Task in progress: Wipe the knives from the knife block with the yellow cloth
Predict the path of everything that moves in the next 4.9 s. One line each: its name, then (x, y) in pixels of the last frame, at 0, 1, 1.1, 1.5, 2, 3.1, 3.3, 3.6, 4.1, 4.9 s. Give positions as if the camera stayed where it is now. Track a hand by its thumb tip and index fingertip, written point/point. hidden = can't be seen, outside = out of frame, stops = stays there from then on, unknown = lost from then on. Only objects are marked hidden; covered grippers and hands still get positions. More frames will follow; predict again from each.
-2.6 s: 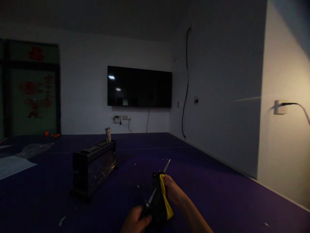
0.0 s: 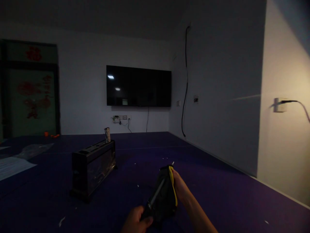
black-handled honing steel: (156, 193) (154, 190) (153, 190) (152, 189) (152, 188) (158, 192) (159, 192) (158, 192) (158, 192) (156, 191)
yellow and grey cloth: (166, 194) (163, 195) (163, 196) (161, 199) (161, 197) (167, 192) stops
left hand: (156, 216)/(150, 220) (152, 216)/(149, 214) (151, 215)/(149, 212) (150, 211)/(149, 211) (151, 209)/(149, 212) (153, 217)/(150, 214) (154, 218)/(152, 215) (153, 218)/(151, 216) (154, 217)/(150, 219) (154, 215)/(149, 218)
right hand: (167, 172)/(167, 173) (160, 174)/(159, 177) unknown

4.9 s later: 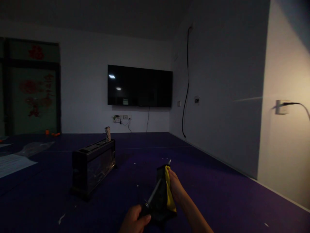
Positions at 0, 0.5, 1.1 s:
right hand: (164, 170)/(164, 174) (158, 173)/(157, 178) (156, 172)/(155, 179)

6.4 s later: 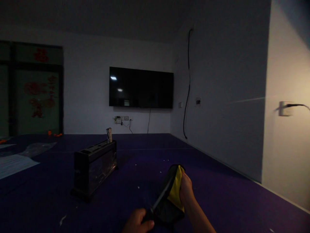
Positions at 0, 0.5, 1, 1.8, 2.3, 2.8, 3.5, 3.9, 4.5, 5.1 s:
black-handled honing steel: (161, 196) (161, 195) (160, 194) (137, 172) (102, 154) (71, 136) (87, 123) (101, 124) (101, 133) (100, 136)
yellow and grey cloth: (173, 194) (173, 194) (173, 193) (162, 190) (161, 191) (161, 192) (160, 191) (160, 192) stops
left hand: (152, 222)/(149, 222) (154, 222)/(150, 224) (150, 221)/(149, 216) (137, 193)/(137, 205) unknown
right hand: (177, 171)/(178, 172) (177, 172)/(178, 173) (177, 172)/(177, 170) (159, 185)/(157, 185) (155, 190)/(151, 186) stops

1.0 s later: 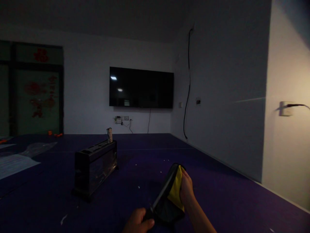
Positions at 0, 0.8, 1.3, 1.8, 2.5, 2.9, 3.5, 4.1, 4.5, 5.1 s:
black-handled honing steel: (161, 194) (137, 172) (103, 153) (71, 136) (87, 123) (102, 124) (102, 133) (101, 135) (101, 136) (128, 131)
yellow and grey cloth: (173, 193) (162, 190) (161, 191) (162, 192) (161, 191) (160, 192) (161, 192) (161, 194) (159, 203) (154, 220)
black knife block: (96, 168) (96, 168) (96, 168) (96, 168) (96, 168) (96, 168) (96, 168) (98, 167) (99, 167) (127, 164)
left hand: (151, 221)/(149, 216) (138, 193)/(138, 205) unknown
right hand: (177, 172)/(177, 169) (159, 184)/(157, 185) (156, 189)/(151, 186) stops

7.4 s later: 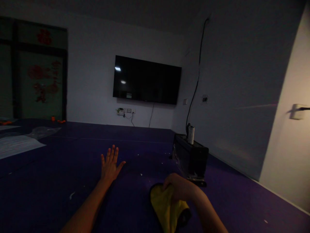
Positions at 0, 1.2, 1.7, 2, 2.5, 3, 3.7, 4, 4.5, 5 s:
black-handled honing steel: (188, 131) (188, 131) (188, 131) (188, 131) (188, 131) (188, 131) (188, 131) (188, 131) (188, 130) (181, 120)
yellow and grey cloth: (169, 206) (196, 192) stops
black knife block: (189, 158) (189, 158) (189, 158) (189, 158) (189, 158) (189, 158) (189, 158) (189, 158) (188, 154) (178, 144)

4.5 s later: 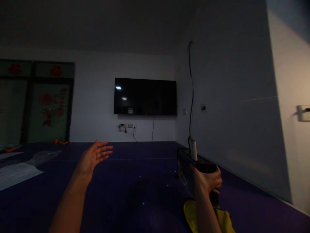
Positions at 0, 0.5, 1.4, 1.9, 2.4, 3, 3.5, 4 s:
black-handled honing steel: (190, 144) (180, 134) (132, 139) (112, 140) (105, 143) stops
yellow and grey cloth: (198, 217) (198, 217) (198, 217) (198, 217) (198, 217) (198, 217) (180, 209) hidden
black knife block: (194, 174) (181, 162) (130, 175) (106, 174) (101, 175) stops
left hand: (100, 141)/(108, 143) (122, 145)/(124, 147) (113, 155)/(111, 146) (100, 156)/(88, 152) (95, 159)/(82, 157) (95, 160)/(82, 158) (95, 157)/(76, 156) (95, 143)/(92, 143)
right hand: (193, 162)/(217, 167) (184, 155)/(202, 152) (147, 162)/(153, 147) (171, 164)/(174, 159) (169, 170)/(169, 166) (171, 173)/(170, 170) (175, 196)/(174, 189) unknown

